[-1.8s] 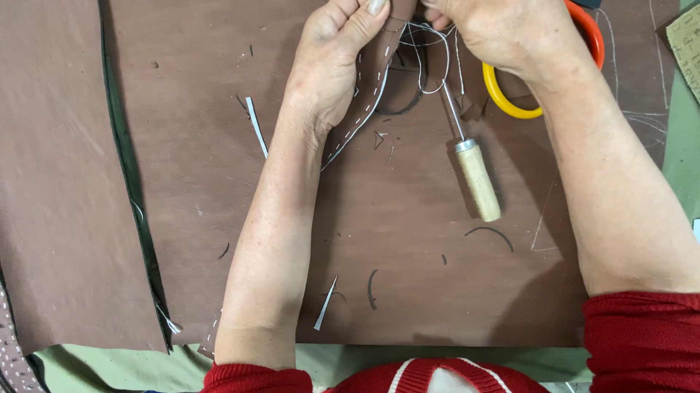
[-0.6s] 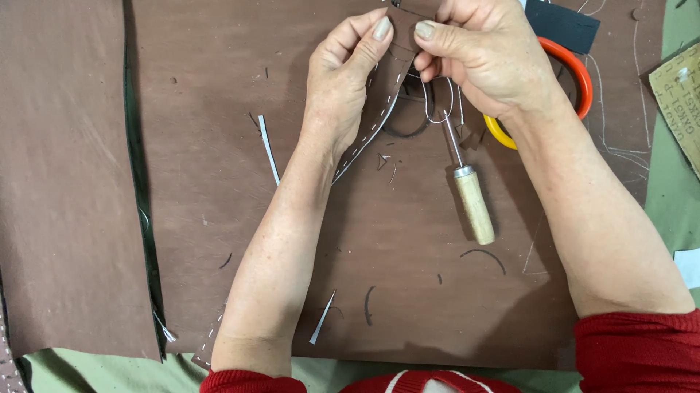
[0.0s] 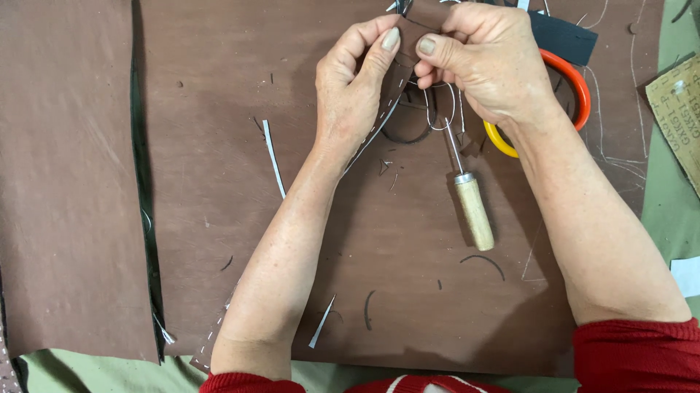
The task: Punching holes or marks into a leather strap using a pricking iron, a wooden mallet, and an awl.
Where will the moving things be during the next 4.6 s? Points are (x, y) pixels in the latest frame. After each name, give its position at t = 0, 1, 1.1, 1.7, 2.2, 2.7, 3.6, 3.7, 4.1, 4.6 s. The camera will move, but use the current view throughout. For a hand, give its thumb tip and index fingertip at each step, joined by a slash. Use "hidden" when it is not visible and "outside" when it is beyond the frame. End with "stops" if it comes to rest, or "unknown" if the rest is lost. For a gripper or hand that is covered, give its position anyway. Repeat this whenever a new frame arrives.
brown leather strap with white stitching: (363, 144) (365, 147) (364, 150) (348, 166) (366, 218) (352, 182) (309, 214) (317, 219) (306, 221) (248, 261)
awl with light wooden handle: (467, 191) (467, 191) (467, 191) (467, 191) (467, 191) (467, 191) hidden hidden hidden (551, 100)
left hand: (392, 35)/(398, 17) (403, 40)/(408, 27) (405, 44)/(408, 28) (365, 36)/(372, 29) (362, 123)/(386, 96) (394, 78)/(392, 63) (359, 134)/(354, 111) (382, 139)/(377, 116) (363, 142)/(360, 120) (409, 123)/(402, 105)
right hand: (416, 43)/(424, 45) (418, 36)/(420, 41) (417, 36)/(417, 39) outside (438, 9)/(429, 9) (454, 29)/(449, 40) (444, 121)/(423, 114) (495, 62)/(474, 52) (422, 122)/(419, 115) (521, 81)/(521, 58)

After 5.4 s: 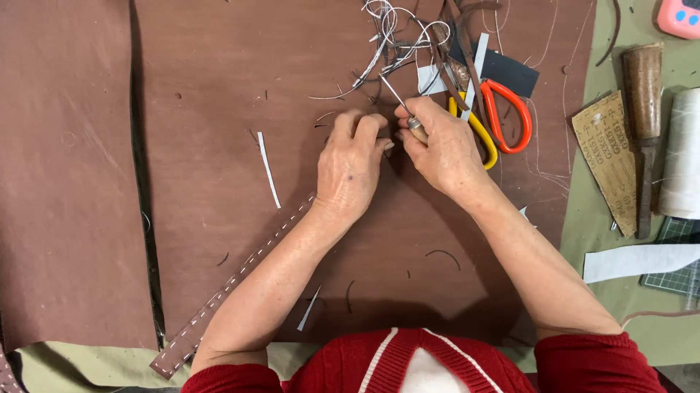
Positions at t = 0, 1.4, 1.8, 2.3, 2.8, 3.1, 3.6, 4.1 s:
brown leather strap with white stitching: (273, 240) (270, 246) (270, 247) (271, 248) (256, 257) (272, 247) stops
awl with light wooden handle: (415, 126) (482, 129) (463, 123) (455, 124) (438, 108) (437, 110) (436, 113) (431, 112)
left hand: (385, 144)/(377, 128) (386, 153)/(376, 130) (386, 154)/(376, 129) (386, 153)/(377, 129) (361, 151)/(360, 140) (372, 157)/(365, 153) stops
right hand: (406, 136)/(400, 116) (434, 122)/(423, 127) (410, 118)/(408, 134) (401, 120)/(405, 138) (390, 123)/(396, 139) stops

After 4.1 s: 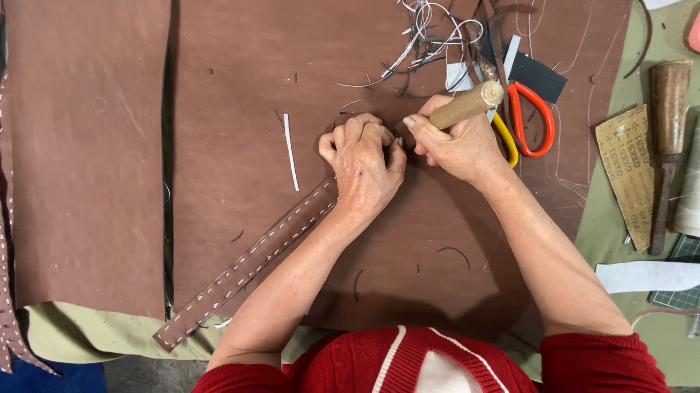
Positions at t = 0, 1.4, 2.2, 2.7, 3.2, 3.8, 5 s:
brown leather strap with white stitching: (287, 233) (287, 232) (284, 230) (303, 214) (279, 233) stops
awl with light wooden handle: (457, 109) (483, 116) (456, 113) (450, 121) (442, 114) (427, 104) (448, 117)
dark wooden mallet: (669, 140) (669, 140) (669, 140) (669, 140) (671, 115) (573, 106) (675, 82)
left hand: (395, 148)/(385, 147) (410, 144)/(404, 123) (401, 145)/(401, 122) (471, 142)/(474, 104) (460, 135)/(456, 107) (446, 128)/(442, 107) (457, 137)/(450, 121)
right hand: (413, 121)/(416, 132) (426, 118)/(428, 126) (414, 119)/(417, 129) (426, 135)/(420, 108) (655, 136)/(685, 122) (552, 152)/(618, 75) (682, 120)/outside

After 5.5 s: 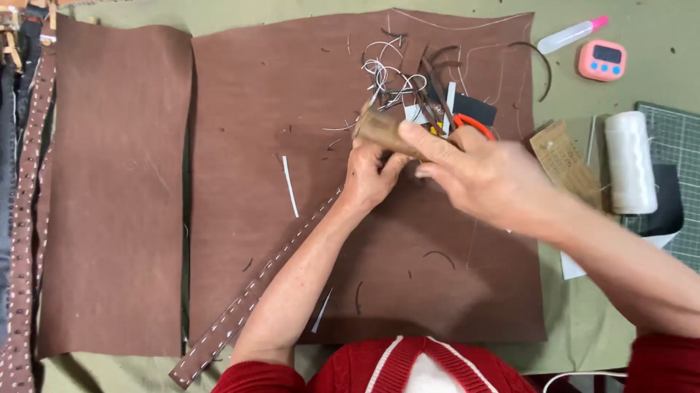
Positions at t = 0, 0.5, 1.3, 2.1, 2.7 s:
dark wooden mallet: (396, 135) (452, 55) (440, 71) (519, 57) (404, 119)
right hand: (458, 151)/(440, 104) (485, 120)/(476, 75) (497, 137)/(493, 79) (540, 115)/(534, 65) (476, 150)/(471, 132)

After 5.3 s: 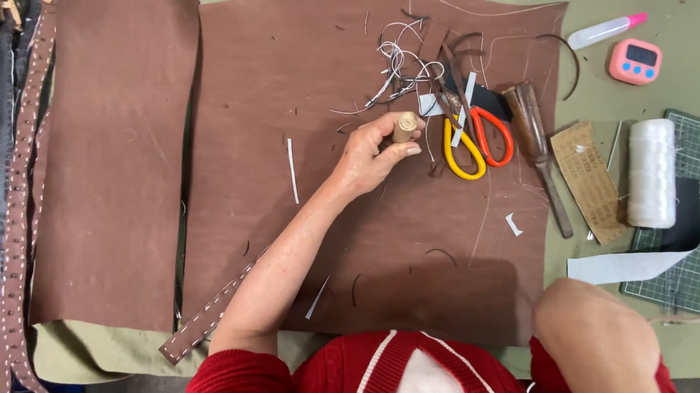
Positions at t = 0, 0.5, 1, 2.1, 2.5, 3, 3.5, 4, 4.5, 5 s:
brown leather strap with white stitching: (259, 260) (259, 260) (259, 260) (259, 260) (259, 260) (273, 268) (245, 286) (254, 279) (289, 251) (277, 271)
awl with light wooden handle: (404, 129) (406, 127) (408, 130) (406, 138) (409, 135) (397, 155) (429, 169) (431, 185) (432, 217) (427, 232)
dark wooden mallet: (535, 144) (535, 144) (527, 121) (419, 118) (547, 137) (547, 151) stops
left hand: (419, 147)/(417, 125) (422, 146)/(422, 126) (419, 150)/(422, 129) (418, 150)/(408, 143) (421, 148)/(420, 129) (409, 158)/(407, 143) (395, 160)/(386, 140) (391, 157)/(379, 119) (401, 174)/(399, 159) (398, 175)/(394, 161)

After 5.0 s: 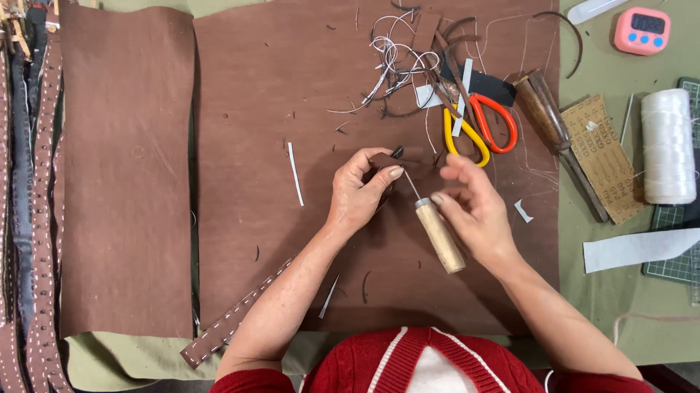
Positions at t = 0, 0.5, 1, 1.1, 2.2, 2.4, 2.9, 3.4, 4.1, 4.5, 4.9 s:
brown leather strap with white stitching: (278, 273) (349, 236) (356, 239) (357, 238) (275, 288) (277, 286) (273, 288) (271, 287) (297, 269) (278, 284) (291, 273)
awl with light wooden handle: (433, 224) (407, 230) (365, 209) (354, 208) (383, 223) (403, 230) (427, 238) (424, 244) (419, 240) (414, 243) (405, 223)
left hand: (400, 169)/(395, 155) (398, 170)/(391, 154) (394, 161)/(394, 166) (396, 158)/(394, 166) (394, 164)/(393, 165) (399, 163)/(397, 162) (394, 159)/(399, 158) (399, 162)/(400, 157) (410, 177)/(402, 162) (411, 178)/(405, 168) (409, 171)/(406, 160)
right hand: (438, 199)/(445, 165) (413, 173)/(415, 167) (415, 172)/(411, 168) (416, 171)/(410, 167) (405, 169)/(405, 159) (408, 168)/(408, 159) (411, 173)/(406, 161) (416, 179)/(405, 161) (418, 176)/(409, 159) (418, 179)/(414, 160) (415, 169)/(419, 172)

